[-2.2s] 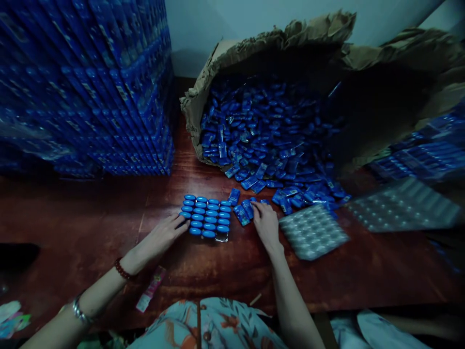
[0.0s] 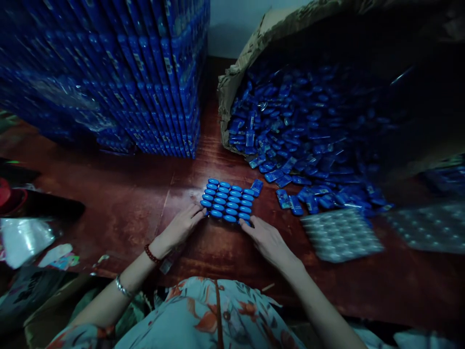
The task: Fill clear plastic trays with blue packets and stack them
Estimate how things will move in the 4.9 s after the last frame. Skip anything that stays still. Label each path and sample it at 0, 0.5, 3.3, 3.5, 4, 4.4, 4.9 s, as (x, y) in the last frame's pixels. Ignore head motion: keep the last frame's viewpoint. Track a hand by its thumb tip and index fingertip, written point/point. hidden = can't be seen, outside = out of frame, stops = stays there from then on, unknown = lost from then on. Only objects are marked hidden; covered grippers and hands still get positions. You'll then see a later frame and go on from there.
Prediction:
clear plastic tray of blue packets: (227, 202) (229, 201) (144, 187) (142, 185) (127, 173) (132, 171) (142, 172)
left hand: (202, 217)/(210, 214) (204, 211)/(211, 214) (151, 205)/(115, 209) (154, 197)/(119, 201) (150, 184)/(105, 187) (154, 187)/(111, 178) (162, 190)/(118, 178)
right hand: (251, 229)/(236, 223) (245, 225)/(236, 219) (170, 170)/(174, 161) (159, 178)/(166, 167) (156, 176)/(158, 166) (146, 150)/(149, 149) (185, 155)/(184, 151)

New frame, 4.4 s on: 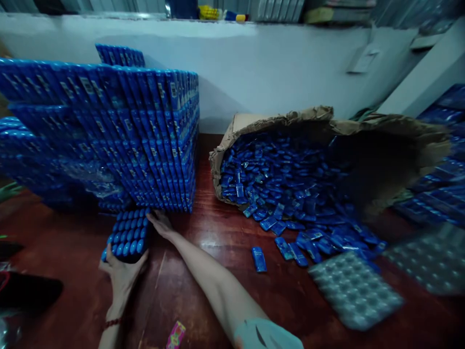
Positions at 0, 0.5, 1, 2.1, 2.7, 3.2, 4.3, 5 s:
clear plastic tray of blue packets: (129, 235) (139, 235) stops
clear plastic tray: hidden hidden hidden hidden hidden hidden (384, 318) (237, 321)
bunch of loose blue packets: hidden (282, 189) (282, 189) (251, 208) (258, 237) (249, 237) stops
left hand: (150, 251)/(106, 245) (158, 254)/(113, 245) (225, 222)/(227, 211) (247, 187)/(245, 184) (252, 226)/(253, 213) (233, 295)/(226, 269) (232, 296)/(226, 273) (206, 298)/(210, 287)
right hand: (146, 212)/(148, 209) (184, 214)/(183, 209) (312, 163)/(308, 165) (260, 184)/(262, 183) (278, 220)/(275, 212) (343, 305)/(342, 300) (432, 324)/(413, 319) outside/(246, 343)

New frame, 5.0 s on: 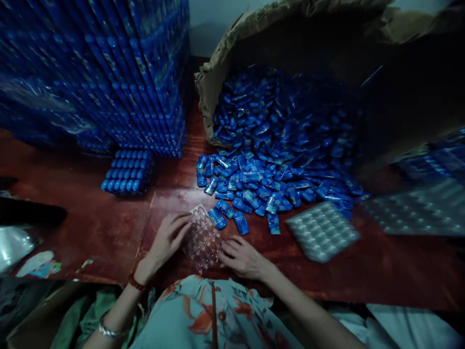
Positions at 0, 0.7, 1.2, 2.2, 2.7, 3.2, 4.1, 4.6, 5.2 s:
clear plastic tray: (203, 238) (211, 226) stops
blue packet: hidden (221, 214) (194, 201) (197, 212) (200, 210) stops
blue packet: hidden (243, 206) (221, 230) (208, 213) (209, 216) (215, 208) stops
blue packet: hidden hidden hidden hidden hidden hidden (204, 221) (202, 217) (200, 213)
blue packet: hidden hidden hidden hidden hidden (262, 211) (226, 214) (215, 218) (214, 214)
left hand: (187, 223)/(192, 216) (219, 219)/(225, 207) (195, 204)/(199, 190) (186, 217)/(195, 210) (196, 217)/(200, 218) (224, 227)/(225, 221) (204, 230)/(209, 221) (197, 226)/(206, 218) (204, 196)/(208, 194)
right hand: (225, 257)/(219, 251) (239, 206)/(242, 202) (227, 234)/(229, 227) (222, 220)/(210, 213) (214, 223)/(202, 217) (260, 216)/(263, 204) (232, 219)/(226, 213) (229, 226)/(216, 220) (250, 214)/(246, 203)

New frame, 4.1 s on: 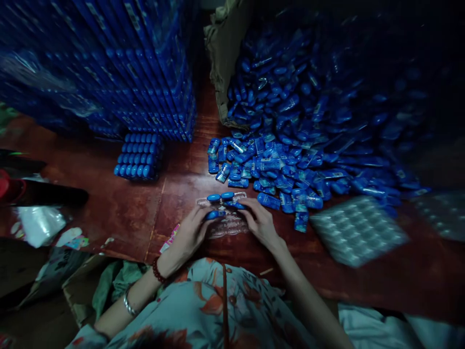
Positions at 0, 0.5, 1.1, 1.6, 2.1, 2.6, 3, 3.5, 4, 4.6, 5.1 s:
blue packet: (213, 214) (208, 207) (206, 203) stops
blue packet: (238, 206) (224, 208) stops
blue packet: hidden hidden (215, 174) (213, 175) (198, 216) (205, 211) stops
blue packet: hidden (263, 200) (262, 197) (268, 214) (225, 215) (220, 212) stops
blue packet: hidden hidden hidden hidden (205, 167) (205, 167) (208, 168) (176, 206) (204, 229) (209, 216) (210, 216)
blue packet: hidden hidden hidden hidden hidden hidden (236, 182) (239, 222) (226, 221) stops
left hand: (213, 221)/(219, 212) (206, 215)/(216, 208) (214, 184)/(218, 182) (216, 178)/(218, 173) (200, 222)/(201, 215) (207, 221)/(217, 213) (212, 175)/(214, 162) (175, 211)/(176, 204) (200, 235)/(204, 224) (207, 228)/(218, 220) (230, 179)/(231, 168)
right hand: (244, 211)/(238, 204) (241, 218)/(227, 210) (265, 205)/(261, 193) (261, 216)/(260, 208) (244, 223)/(230, 211) (227, 220)/(220, 212) (245, 187)/(237, 177) (250, 226)/(245, 218) (237, 228)/(226, 219) (225, 228)/(217, 219) (239, 166)/(240, 152)

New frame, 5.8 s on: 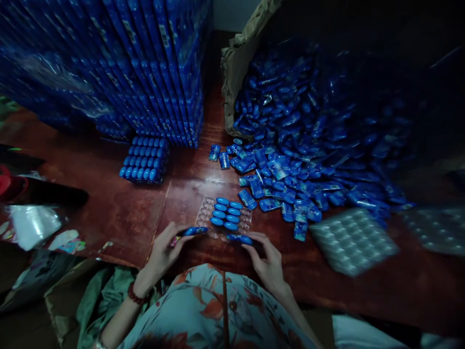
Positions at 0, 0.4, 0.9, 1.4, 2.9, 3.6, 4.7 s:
blue packet: (195, 231) (216, 230) (217, 232) (220, 226) (214, 224) stops
blue packet: (239, 238) (232, 233) (231, 234) (232, 231) (228, 228) stops
blue packet: hidden hidden hidden hidden (204, 237) (217, 237) (211, 231)
blue packet: hidden hidden hidden hidden (247, 254) (234, 243) (225, 235)
left hand: (188, 234)/(191, 227) (211, 242)/(220, 236) (209, 247)/(222, 239) (217, 237)/(224, 232) (201, 240)/(202, 233) (214, 244)/(225, 237) (230, 164)/(228, 153)
right hand: (249, 243)/(249, 237) (237, 240)/(229, 235) (238, 241)/(227, 233) (236, 238)/(229, 230) (252, 252)/(252, 244) (238, 248)/(236, 238) (254, 184)/(248, 179)

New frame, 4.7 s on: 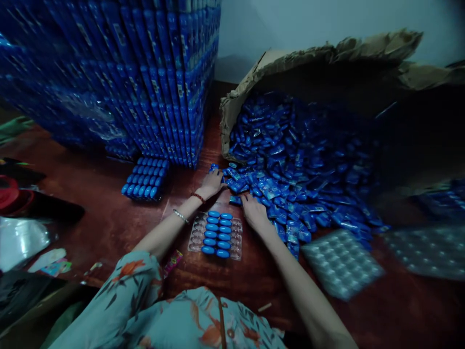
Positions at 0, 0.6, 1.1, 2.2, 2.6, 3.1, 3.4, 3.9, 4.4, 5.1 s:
blue packet: (222, 177) (186, 212) (186, 213) (180, 217) (182, 216) (202, 216) (205, 211) stops
blue packet: (237, 200) (258, 250) (249, 227) (242, 222) (245, 220) (247, 227) (242, 219) (237, 220) (238, 226) (238, 226)
blue packet: (214, 169) (214, 169) (214, 169) (214, 169) (214, 169) (214, 169) (214, 169) (214, 169) (214, 169) (172, 205)
blue packet: hidden hidden hidden hidden hidden hidden hidden (236, 186) (237, 185) (256, 230)
left hand: (226, 185)/(224, 174) (183, 208)/(183, 205) (181, 214)/(182, 207) (181, 213)/(178, 205) (181, 217)/(182, 212) (192, 218)/(201, 213) (195, 216)/(204, 214) (197, 216)/(204, 216) (212, 183)/(213, 179) (179, 199)/(176, 194)
right hand: (247, 203)/(242, 199) (258, 251)/(256, 241) (253, 228)/(252, 229) (245, 223)/(244, 215) (247, 223)/(248, 222) (252, 226)/(254, 223) (247, 223)/(248, 216) (244, 225)/(232, 221) (244, 197)/(238, 192) (260, 229)/(259, 219)

